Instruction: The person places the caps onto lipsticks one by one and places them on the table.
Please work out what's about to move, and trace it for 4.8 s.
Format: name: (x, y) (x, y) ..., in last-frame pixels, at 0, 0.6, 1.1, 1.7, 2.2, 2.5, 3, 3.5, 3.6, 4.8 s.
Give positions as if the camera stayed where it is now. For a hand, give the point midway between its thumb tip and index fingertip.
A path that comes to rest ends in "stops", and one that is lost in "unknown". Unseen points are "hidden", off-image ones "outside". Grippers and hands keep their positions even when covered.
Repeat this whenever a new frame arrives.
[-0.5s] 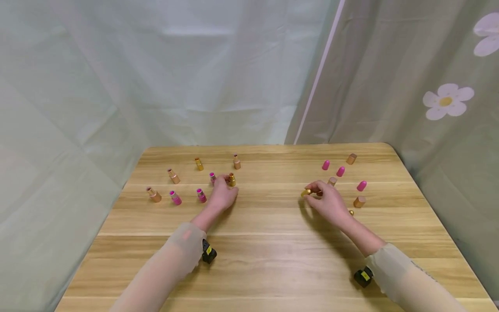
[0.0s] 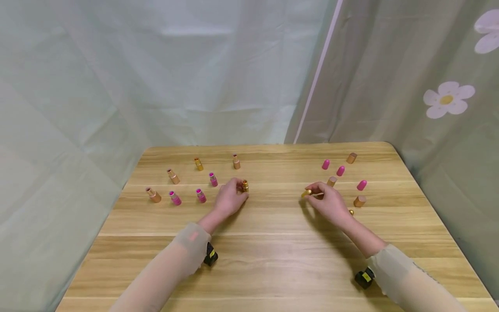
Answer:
gold bullet-shaped lipstick cap: (306, 193) (305, 190) (303, 184) (294, 178) (285, 182) (282, 183) (279, 185) stops
gold lipstick tube: (246, 186) (252, 183) (255, 184) (262, 183) (266, 184) (266, 184) (265, 185) (265, 185) (265, 185) (272, 188)
left hand: (237, 189) (245, 187) (246, 189) (253, 185) (256, 186) (256, 186) (258, 187) (259, 187) (259, 187) (267, 189)
right hand: (298, 194) (296, 191) (295, 183) (286, 178) (277, 182) (275, 182) (271, 184) (269, 186) (269, 185) (287, 181)

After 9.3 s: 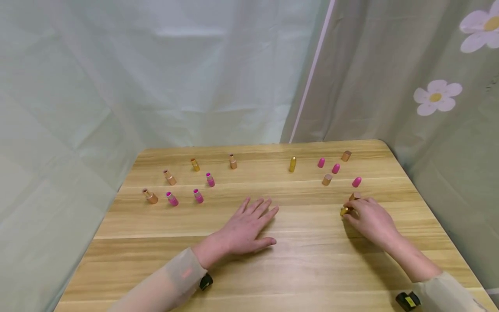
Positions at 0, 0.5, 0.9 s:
gold bullet-shaped lipstick cap: (344, 211) (339, 209) (334, 195)
right hand: (336, 212) (332, 210) (326, 195)

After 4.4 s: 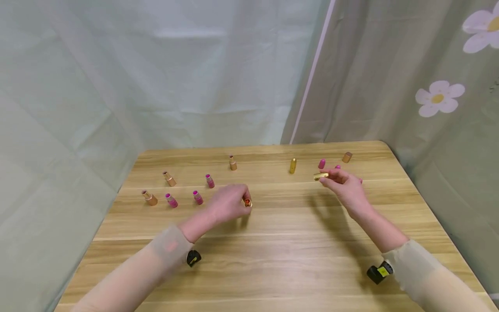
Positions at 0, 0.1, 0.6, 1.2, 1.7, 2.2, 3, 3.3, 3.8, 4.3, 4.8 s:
gold bullet-shaped lipstick cap: (320, 176) (318, 179) (315, 182) (314, 182) (314, 183) (308, 182) (282, 186) (277, 188) (275, 188) stops
gold lipstick tube: (247, 202) (248, 207) (247, 213) (248, 213) (247, 213) (254, 198) (262, 189) (261, 190) (261, 190) (261, 192) (264, 193)
left hand: (240, 206) (241, 211) (241, 217) (241, 219) (240, 218) (243, 202) (251, 194) (252, 193) (254, 193) stops
right hand: (313, 175) (310, 178) (307, 183) (306, 183) (306, 184) (300, 181) (273, 186) (268, 188) stops

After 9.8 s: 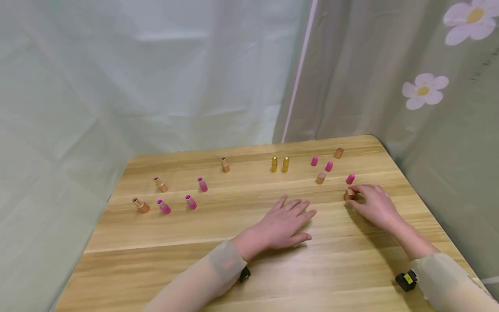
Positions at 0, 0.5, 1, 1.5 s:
rose-gold lipstick cap: (349, 194) (349, 194) (336, 187) (324, 188)
left hand: (306, 225) (304, 223) (277, 209) (195, 187)
right hand: (341, 196) (340, 196) (329, 188) (316, 188)

